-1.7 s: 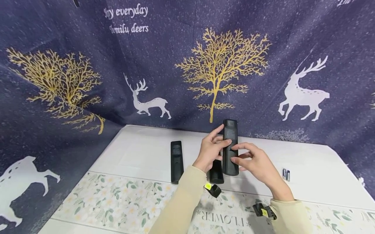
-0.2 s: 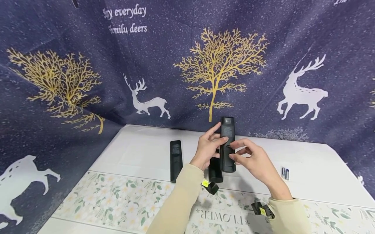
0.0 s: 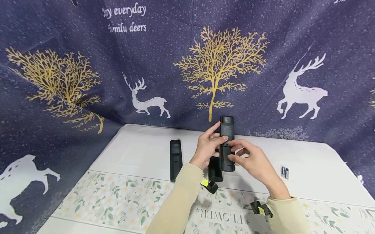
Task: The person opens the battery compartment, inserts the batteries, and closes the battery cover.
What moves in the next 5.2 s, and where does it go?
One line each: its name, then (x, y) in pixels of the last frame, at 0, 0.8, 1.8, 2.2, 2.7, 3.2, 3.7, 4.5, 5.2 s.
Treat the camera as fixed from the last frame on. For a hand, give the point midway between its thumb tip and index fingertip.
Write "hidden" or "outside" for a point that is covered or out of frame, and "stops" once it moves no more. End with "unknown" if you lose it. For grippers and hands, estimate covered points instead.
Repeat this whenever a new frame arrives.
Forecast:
black battery cover: (228, 155) (229, 154) (241, 151) (241, 157) (240, 165) (239, 170) stops
right hand: (229, 150) (230, 150) (243, 145) (242, 152) (241, 160) (240, 165) (241, 167) (246, 163) (264, 157)

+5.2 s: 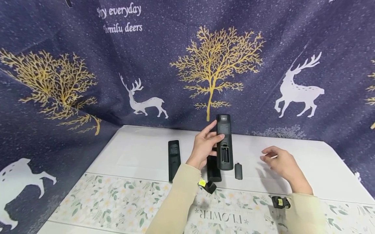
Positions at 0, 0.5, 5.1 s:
right hand: (263, 156) (281, 156) (283, 163)

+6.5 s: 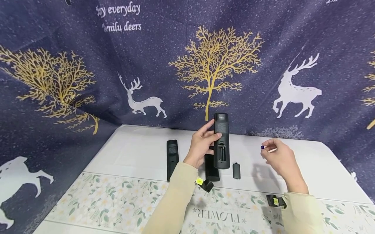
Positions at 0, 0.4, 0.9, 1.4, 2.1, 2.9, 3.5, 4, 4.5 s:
blue and silver battery: (263, 150) (259, 147) (250, 144) (243, 143) (233, 146) (227, 149) (225, 151) (223, 154) (224, 154)
right hand: (263, 149) (260, 144) (251, 141) (244, 140) (233, 143) (227, 145) (225, 146) stops

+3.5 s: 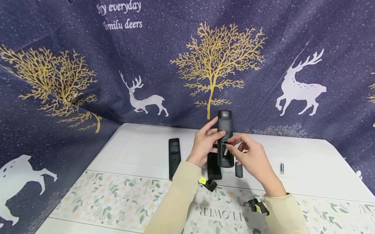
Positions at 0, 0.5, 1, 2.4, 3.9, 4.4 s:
blue and silver battery: (227, 150) (225, 152) (226, 152) (226, 154) (226, 156) (227, 158)
right hand: (227, 144) (226, 146) (226, 146) (232, 133) (233, 134) (234, 136)

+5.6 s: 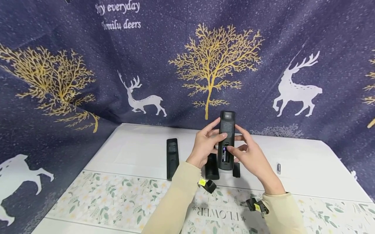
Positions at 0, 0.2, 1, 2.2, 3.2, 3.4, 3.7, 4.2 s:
right hand: (232, 136) (233, 135) (248, 138) (272, 145) (283, 157) (282, 158) (283, 160) (283, 162)

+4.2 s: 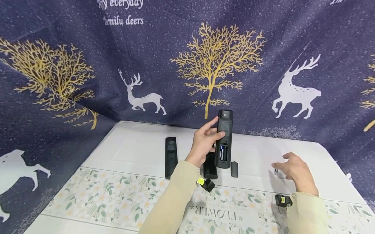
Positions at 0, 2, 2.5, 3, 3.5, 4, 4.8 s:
blue and silver battery: (276, 170) hidden hidden (271, 165) (266, 159) (255, 155) (241, 152)
right hand: (281, 163) (278, 171) (277, 170) (272, 165) (267, 158) (256, 156) (239, 152)

